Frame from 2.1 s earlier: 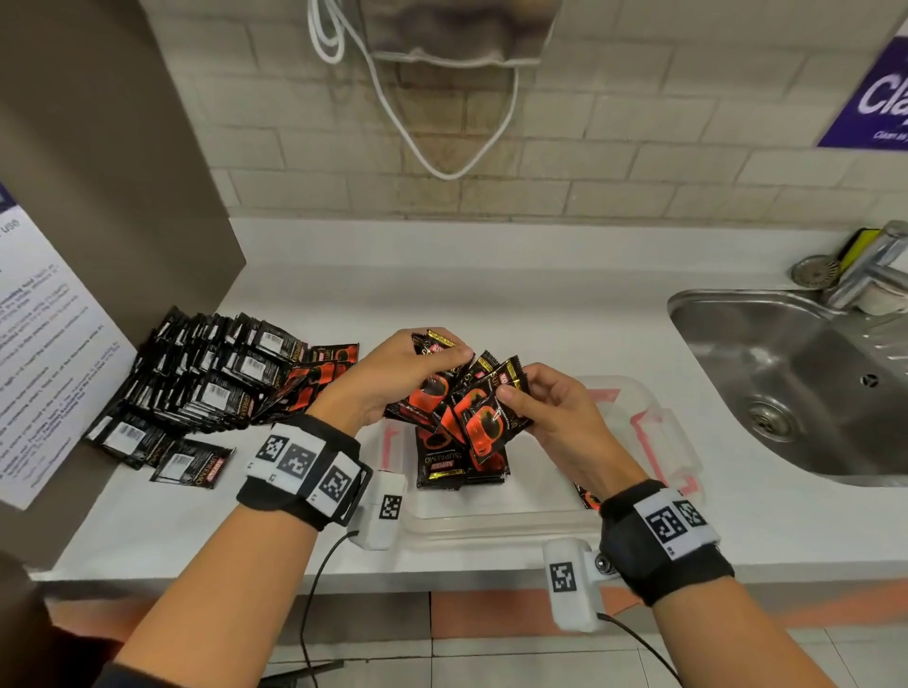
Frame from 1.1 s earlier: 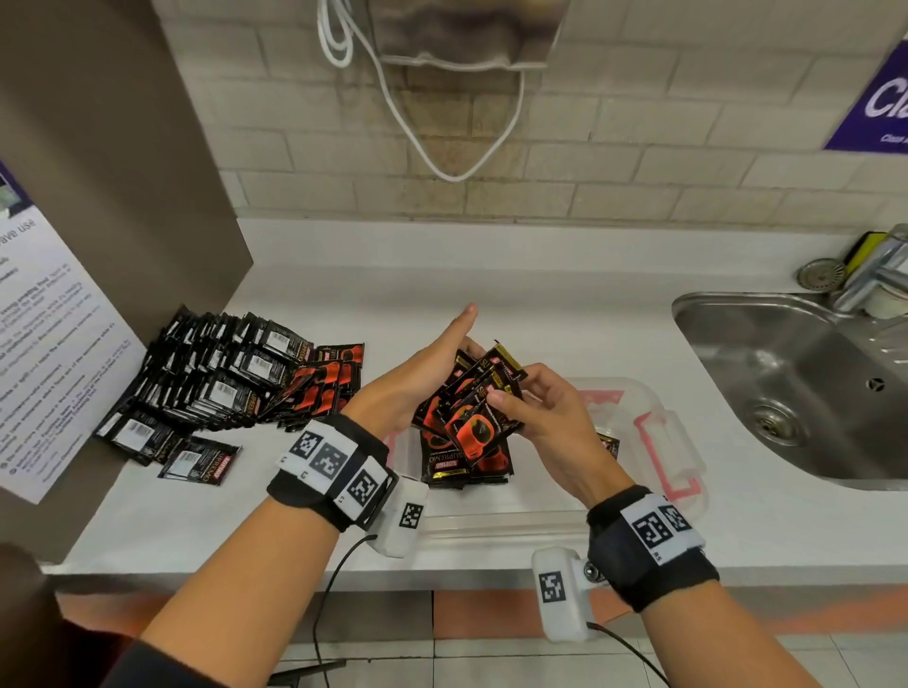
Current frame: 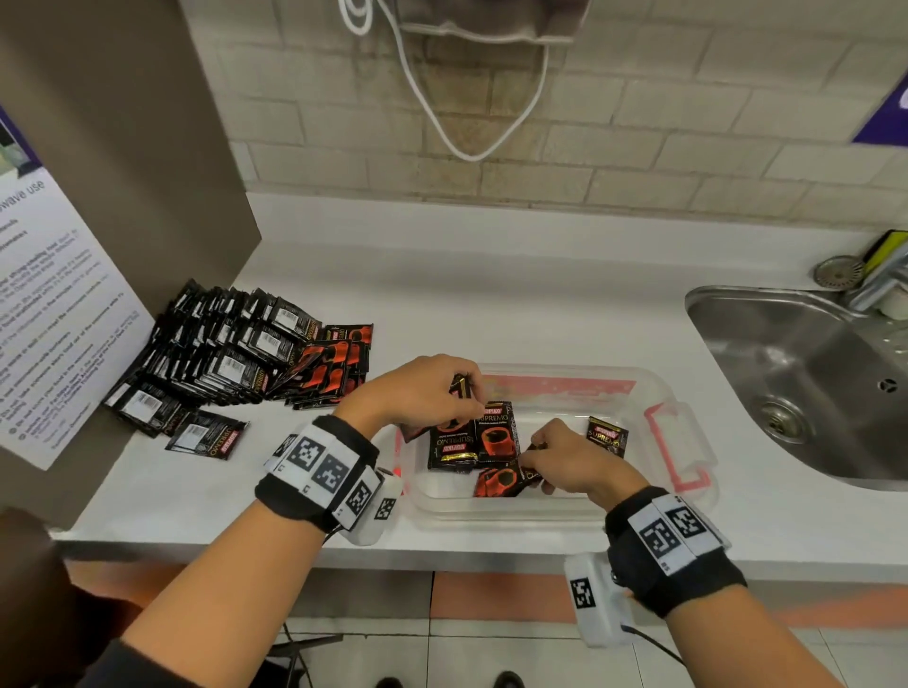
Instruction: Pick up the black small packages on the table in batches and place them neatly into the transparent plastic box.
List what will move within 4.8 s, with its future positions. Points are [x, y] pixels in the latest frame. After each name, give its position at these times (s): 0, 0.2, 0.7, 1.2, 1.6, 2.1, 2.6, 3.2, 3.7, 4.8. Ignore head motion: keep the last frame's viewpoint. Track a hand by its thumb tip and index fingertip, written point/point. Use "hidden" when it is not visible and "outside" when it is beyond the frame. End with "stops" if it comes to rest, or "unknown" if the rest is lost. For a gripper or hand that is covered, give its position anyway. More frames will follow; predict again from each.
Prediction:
bunch of black and orange coffee sachets: [457, 404] [470, 406] [482, 430] [480, 433] [484, 415] [481, 415] [476, 431] [475, 431] [480, 441] [539, 423]
left hand: [486, 408]/[488, 402] [493, 420]/[492, 412] [486, 465]/[489, 452] [465, 453]/[476, 456] [477, 431]/[497, 421] [490, 433]/[497, 396] [506, 413]/[491, 396] [451, 422]/[474, 445] [458, 441]/[479, 453] [541, 424]/[540, 407]
right hand: [518, 455]/[530, 457] [519, 464]/[529, 470] [477, 468]/[523, 470] [521, 469]/[540, 462] [526, 479]/[528, 456] [524, 451]/[527, 444] [504, 452]/[511, 437] [478, 475]/[515, 479] [479, 474]/[506, 476] [563, 427]/[575, 416]

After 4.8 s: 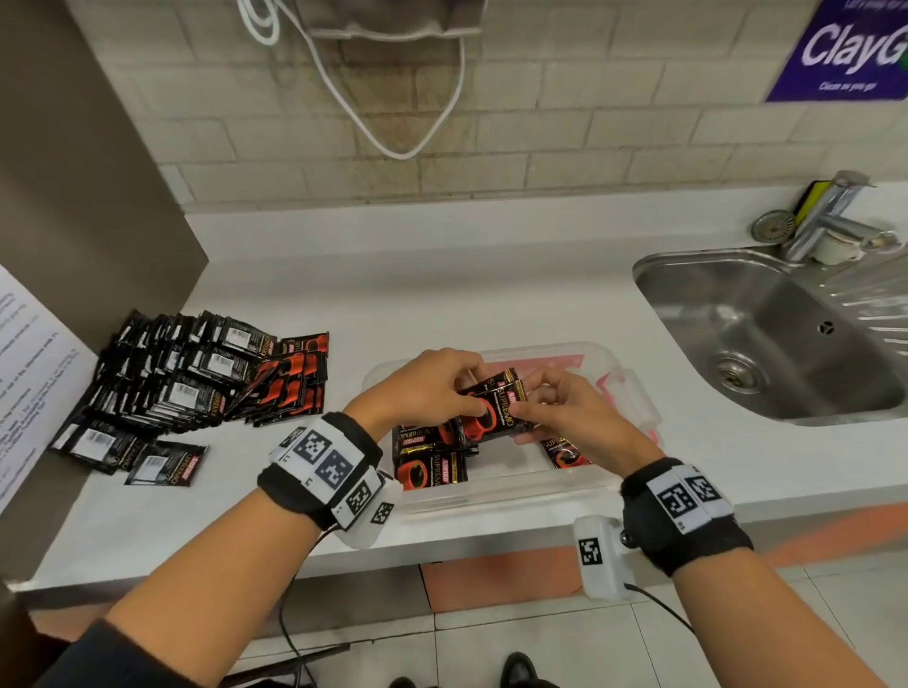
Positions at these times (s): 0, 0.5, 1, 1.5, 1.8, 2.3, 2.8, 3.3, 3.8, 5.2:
bunch of black and orange coffee sachets: [490, 407] [506, 452] [502, 465] [505, 466] [506, 465] [505, 465] [505, 465] [505, 465] [505, 465] hidden
small stack of black sachets: [166, 464] [166, 464] [166, 464] [166, 464] [166, 464] [166, 464] [166, 464] [177, 460] [179, 482] [517, 434]
thick stack of black barcode sachets: [96, 444] [96, 444] [96, 444] [96, 444] [96, 444] [96, 444] [96, 444] [95, 442] [104, 449] [338, 319]
left hand: [489, 407]/[488, 391] [507, 448]/[508, 428] [495, 446]/[510, 436] [489, 450]/[499, 455] [488, 451]/[500, 459] [443, 401]/[455, 390] [158, 419]/[124, 418] [123, 443]/[80, 471] [116, 452]/[87, 464] [343, 324]/[346, 301]
right hand: [511, 407]/[521, 395] [522, 442]/[533, 434] [519, 455]/[529, 441] [522, 445]/[525, 448] [521, 443]/[524, 446] [488, 399]/[486, 409] [247, 446]/[248, 422] [167, 484]/[206, 441] [164, 483]/[205, 455] [530, 431]/[515, 418]

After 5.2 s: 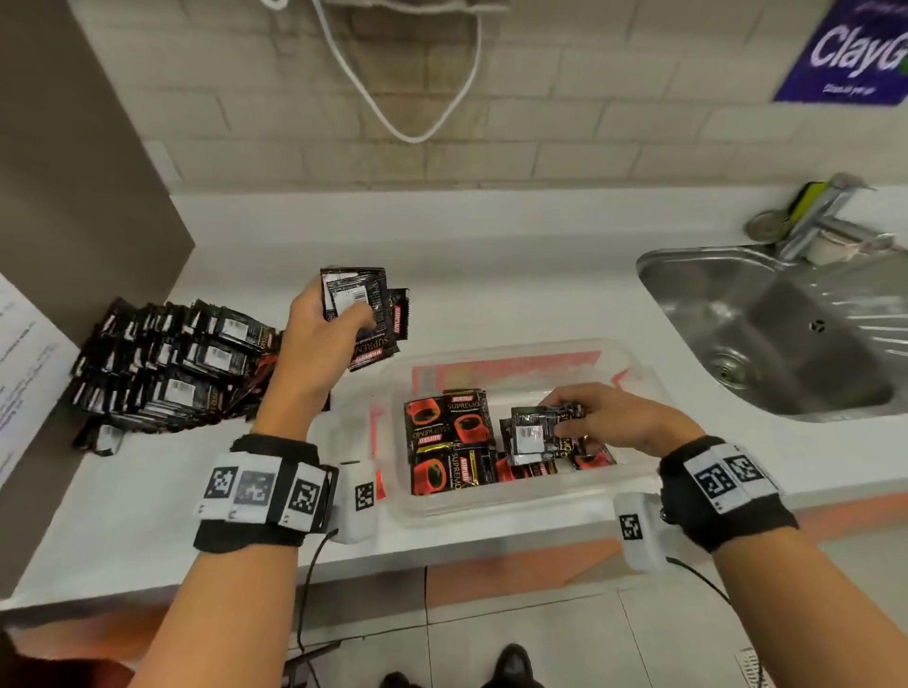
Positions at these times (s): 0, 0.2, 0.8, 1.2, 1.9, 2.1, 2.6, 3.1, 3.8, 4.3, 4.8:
small stack of black sachets: [542, 433] [535, 453] [521, 463] stops
thick stack of black barcode sachets: [362, 312] [406, 316] [448, 317] [495, 328] [553, 377] [549, 386] [554, 393] [550, 372] [528, 406] [507, 414] [505, 415]
left hand: [365, 318]/[370, 293] [407, 320]/[417, 298] [451, 320]/[459, 293] [502, 335]/[503, 300] [560, 401]/[567, 388] [511, 379]/[528, 363] [564, 372]/[559, 370] [557, 386]/[562, 351] [467, 391]/[452, 338] [459, 406]/[447, 346] [459, 410]/[447, 345]
right hand: [554, 429]/[538, 416] [546, 449]/[534, 433] [524, 454]/[517, 442] [529, 429]/[521, 413] [571, 375]/[564, 372] [579, 371]/[568, 381] [565, 369]/[564, 369] [559, 344]/[561, 348] [533, 400]/[530, 406] [521, 403]/[527, 416] [512, 406]/[528, 420]

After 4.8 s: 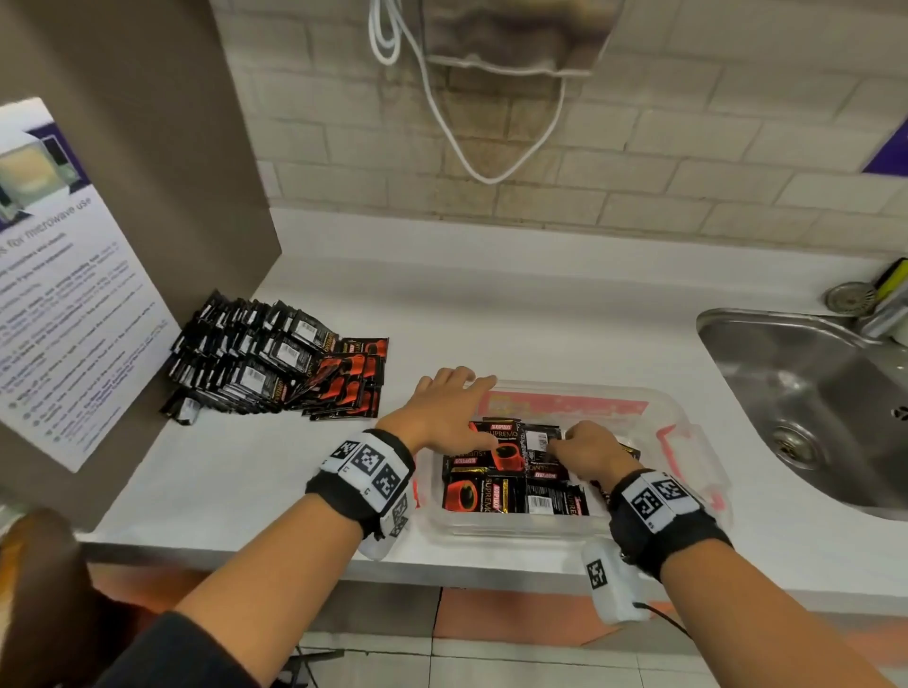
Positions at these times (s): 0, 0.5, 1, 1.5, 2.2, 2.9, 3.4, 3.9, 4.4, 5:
batch of orange-cup coffee sachets: [340, 390] [340, 390] [340, 390] [342, 391] [338, 386] [386, 365] [503, 370] [567, 395] [636, 415] [652, 418]
left hand: [498, 437]/[495, 373] [387, 359]/[402, 354] [213, 409]/[216, 402] [334, 405]/[336, 376] [335, 429]/[340, 375] [376, 389]/[380, 352] [501, 365]/[505, 341] [554, 389]/[556, 375] [561, 396]/[569, 399] [555, 445]/[584, 455]
right hand: [550, 443]/[564, 459] [429, 369]/[434, 357] [328, 435]/[369, 406] [360, 399]/[376, 407] [335, 401]/[352, 390] [384, 354]/[386, 354] [526, 364]/[511, 360] [582, 412]/[579, 382] [639, 415]/[661, 397] [657, 416]/[682, 396]

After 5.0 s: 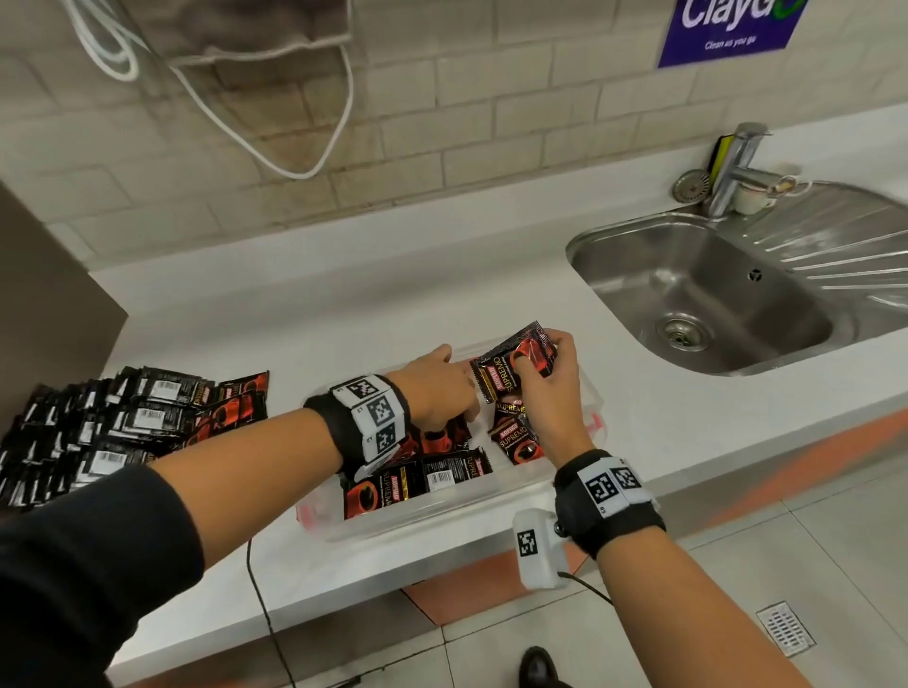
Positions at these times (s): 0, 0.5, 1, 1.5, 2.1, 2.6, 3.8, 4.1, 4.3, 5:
batch of orange-cup coffee sachets: [514, 363] [511, 362] [510, 366] [491, 367] [399, 390] [378, 403] [371, 408] [373, 404] [372, 405] [353, 401]
left hand: [444, 419]/[477, 417] [454, 416]/[478, 406] [455, 436]/[479, 418] [441, 368]/[453, 349] [394, 387]/[396, 382] [354, 400]/[363, 389] [348, 408]/[345, 379] [353, 408]/[338, 374] [357, 410]/[335, 374] [305, 378]/[288, 375]
right hand: [517, 360]/[531, 334] [517, 359]/[529, 335] [515, 360]/[526, 336] [496, 367]/[507, 344] [424, 385]/[423, 372] [385, 414]/[385, 395] [376, 419]/[387, 381] [377, 421]/[388, 382] [381, 427]/[386, 386] [291, 404]/[295, 380]

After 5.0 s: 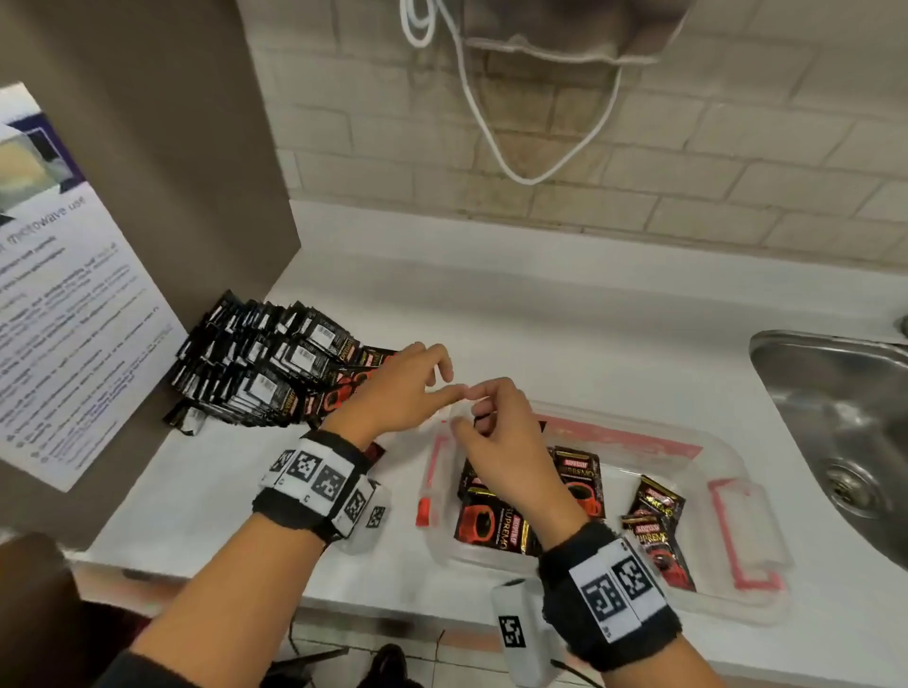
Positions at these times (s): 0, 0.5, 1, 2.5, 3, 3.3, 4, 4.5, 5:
handful of black and orange sachets: [340, 394] [349, 399] [349, 399] [429, 384] [457, 368] [468, 361] [457, 353] [454, 364] [496, 405]
left hand: [468, 389]/[449, 378] [323, 427]/[347, 374] [316, 428]/[343, 386] [382, 410]/[438, 353] [449, 392]/[454, 371] [454, 390]/[486, 348] [444, 392]/[491, 310] [477, 372]/[470, 354] [518, 380]/[511, 364]
right hand: [456, 416]/[467, 393] [330, 445]/[361, 411] [333, 453]/[362, 413] [438, 377]/[421, 373] [488, 333]/[473, 352] [520, 446]/[521, 434] [509, 498]/[508, 490] [505, 481]/[502, 452] [502, 463]/[502, 421]

